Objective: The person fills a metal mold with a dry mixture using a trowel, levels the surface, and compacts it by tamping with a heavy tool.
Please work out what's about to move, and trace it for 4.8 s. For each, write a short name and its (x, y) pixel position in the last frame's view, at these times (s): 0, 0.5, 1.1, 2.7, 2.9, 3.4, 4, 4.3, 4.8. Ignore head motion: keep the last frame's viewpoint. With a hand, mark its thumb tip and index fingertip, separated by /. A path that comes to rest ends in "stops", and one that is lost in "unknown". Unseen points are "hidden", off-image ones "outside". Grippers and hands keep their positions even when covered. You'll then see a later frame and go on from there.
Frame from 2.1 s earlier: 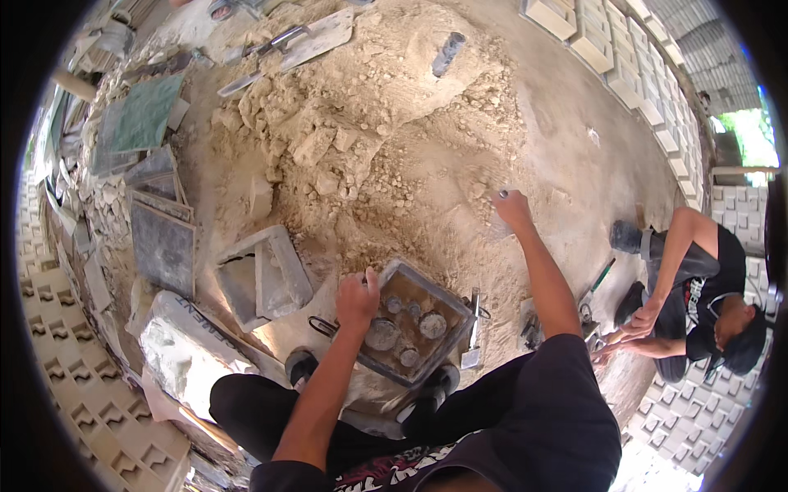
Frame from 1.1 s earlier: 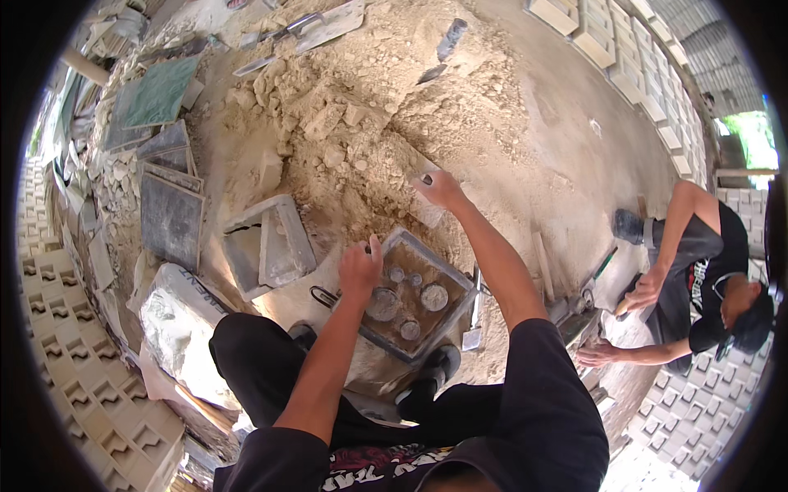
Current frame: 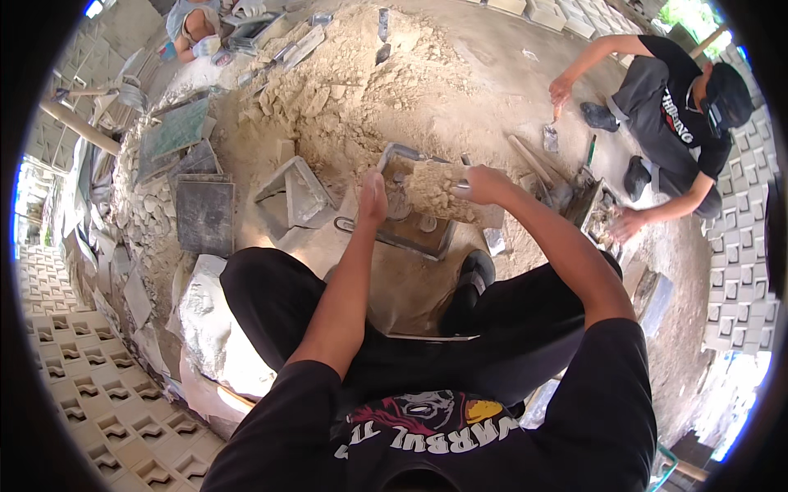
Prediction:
flat rectangular metal trowel: (453, 194) (446, 184) (482, 192) (479, 184) (484, 190) (484, 186) (492, 168) (470, 140) (417, 110)
left hand: (377, 174)/(375, 168) (377, 177)/(377, 172) (434, 213)/(425, 190) (417, 207)/(402, 186) (443, 223)/(431, 201) (442, 204)/(448, 192) (401, 173)/(392, 152) (399, 141)/(389, 132) (404, 141)/(389, 141)
right hand: (454, 190)/(469, 185) (433, 185)/(450, 180) (473, 198)/(478, 194) (482, 178)/(494, 176) (486, 182)/(498, 182) (489, 183)/(501, 182) (486, 155)/(501, 161) (461, 129)/(476, 133) (414, 95)/(425, 101)

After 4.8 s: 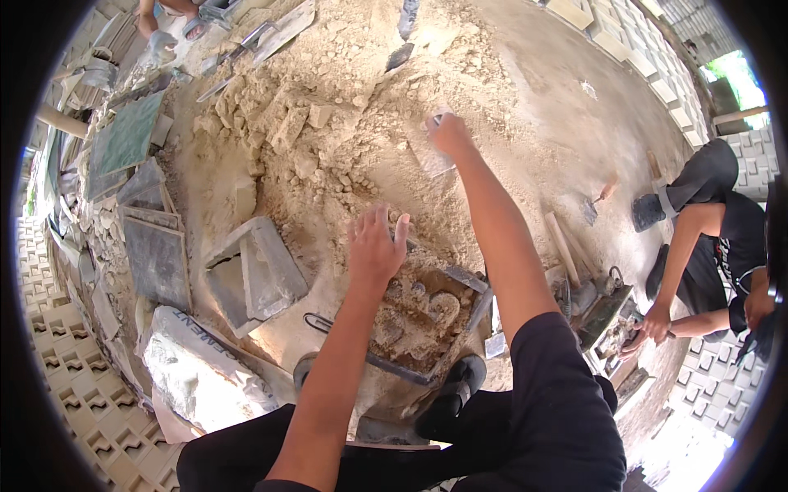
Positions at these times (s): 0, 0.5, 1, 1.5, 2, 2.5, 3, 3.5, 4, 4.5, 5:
flat rectangular metal trowel: (431, 144) (490, 172) (510, 217) (538, 249) (514, 252) (408, 160) (462, 201) (437, 285) (500, 335) (545, 330) (550, 300)
left hand: (407, 218)/(386, 204) (399, 211)/(386, 206) (401, 236)/(394, 212) (447, 297)/(444, 261) (394, 251)/(378, 214) (407, 258)/(388, 218) (361, 244)/(351, 226) (351, 297)/(351, 277) (403, 329)/(367, 306) (407, 296)/(378, 267) (461, 341)/(465, 306)
right hand: (431, 124)/(444, 131) (478, 158)/(489, 158) (498, 249)/(506, 240) (523, 275)/(531, 271) (509, 244)/(529, 247) (404, 144)/(419, 149) (479, 198)/(494, 193) (428, 314)/(434, 313) (503, 342)/(509, 337) (555, 340)/(564, 329) (558, 308)/(567, 297)

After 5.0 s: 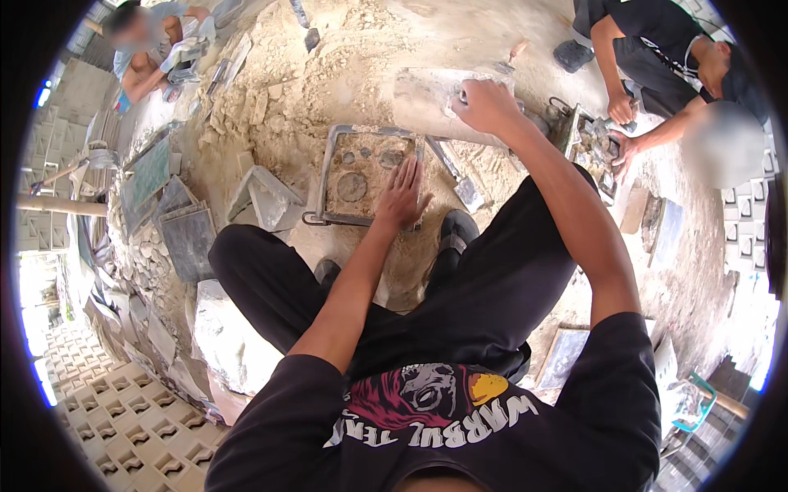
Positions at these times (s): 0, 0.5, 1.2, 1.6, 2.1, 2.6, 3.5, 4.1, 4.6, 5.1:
flat rectangular metal trowel: (451, 105) (465, 115) (462, 98) (415, 84) (375, 74) (444, 83) (401, 109) (444, 113) (463, 100) (445, 95)
left hand: (430, 194)/(416, 161) (416, 186)/(410, 155) (349, 121)/(334, 111) (350, 127)/(337, 125) (351, 124)/(341, 124) (361, 135)/(345, 127) (352, 170)/(329, 159) (384, 137)/(365, 121) (429, 158)/(421, 133) (410, 211)/(406, 181)
right hand: (456, 104)/(470, 101) (472, 112)/(485, 112) (456, 86)/(477, 87) (408, 75)/(423, 76) (367, 66)/(379, 65) (435, 101)/(445, 95) (392, 112)/(397, 114) (446, 107)/(463, 103) (463, 90)/(480, 90) (448, 83)/(465, 82)

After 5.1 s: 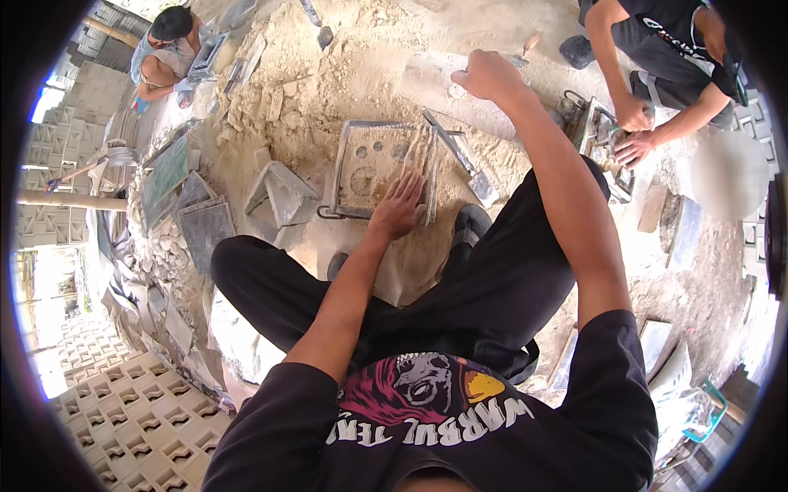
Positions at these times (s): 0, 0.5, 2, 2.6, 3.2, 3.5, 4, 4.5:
flat rectangular metal trowel: (456, 90) (436, 93) (457, 106) (442, 105) (439, 103) (462, 82) (421, 96) (392, 87)
left hand: (424, 207)/(420, 177) (384, 198)/(367, 173) (425, 220)/(420, 186) (382, 216)/(369, 189) (376, 189)/(354, 165) (381, 145)/(363, 124) (368, 137)/(348, 119) (364, 135)/(347, 119)
right hand: (457, 77)/(475, 77) (443, 79)/(459, 77) (455, 93)/(473, 90) (437, 92)/(455, 84) (434, 91)/(451, 84) (459, 69)/(472, 64) (416, 99)/(424, 94) (393, 82)/(405, 80)

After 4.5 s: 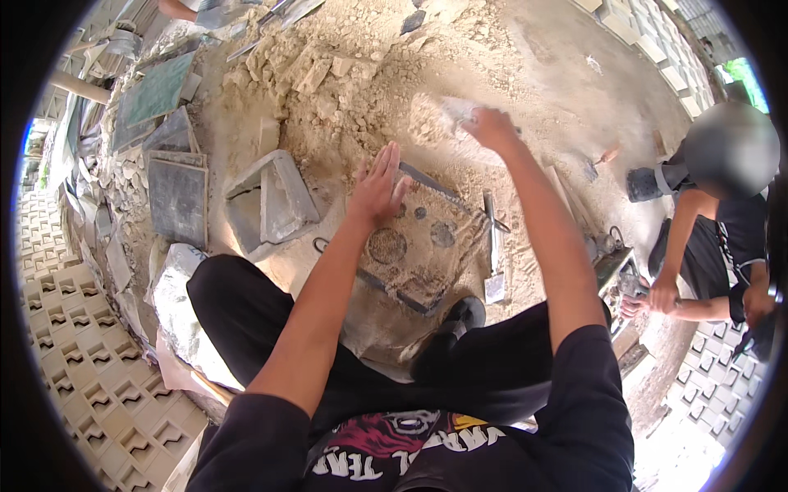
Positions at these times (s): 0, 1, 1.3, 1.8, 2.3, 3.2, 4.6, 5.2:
flat rectangular metal trowel: (461, 127) (435, 232) (540, 274) (550, 291) (572, 299) (555, 262) (526, 248) (525, 154)
left hand: (408, 178)/(396, 145) (362, 218)/(347, 197) (402, 263)/(387, 228) (461, 268)/(463, 233) (472, 215)/(474, 179) (417, 195)/(410, 159) (411, 227)/(397, 188) (412, 172)/(388, 142)
right hand: (466, 123)/(478, 127) (417, 230)/(421, 227) (540, 238)/(555, 236) (549, 264)/(562, 261) (570, 277)/(581, 277) (554, 243)/(567, 244) (530, 224)/(549, 220) (520, 144)/(533, 153)

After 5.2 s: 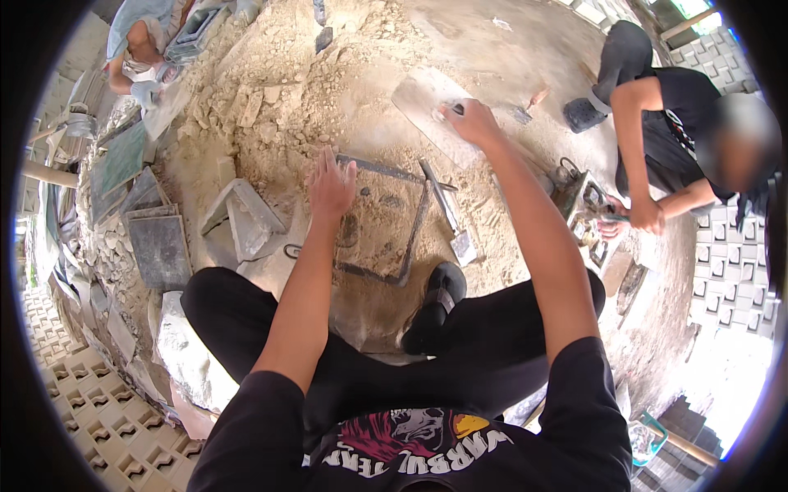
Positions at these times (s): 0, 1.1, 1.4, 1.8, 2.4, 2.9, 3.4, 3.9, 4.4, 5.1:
flat rectangular metal trowel: (441, 114) (403, 126) stops
heavy metal tamper with block head: (447, 213) (480, 217) (483, 217) (449, 205) (449, 188) (443, 198) (445, 228) (452, 247) (445, 277) (439, 245)
left hand: (352, 165)/(325, 147) (351, 224)/(323, 204) (376, 231)/(357, 202) stops
right hand: (437, 109)/(455, 115) (473, 164)/(474, 187) (500, 184)/(493, 216) (443, 178)/(448, 207) (442, 162)/(448, 193) (438, 171)/(443, 201) (431, 219)/(438, 244) (445, 243)/(445, 267) (434, 272)/(430, 290) (435, 234)/(435, 260)

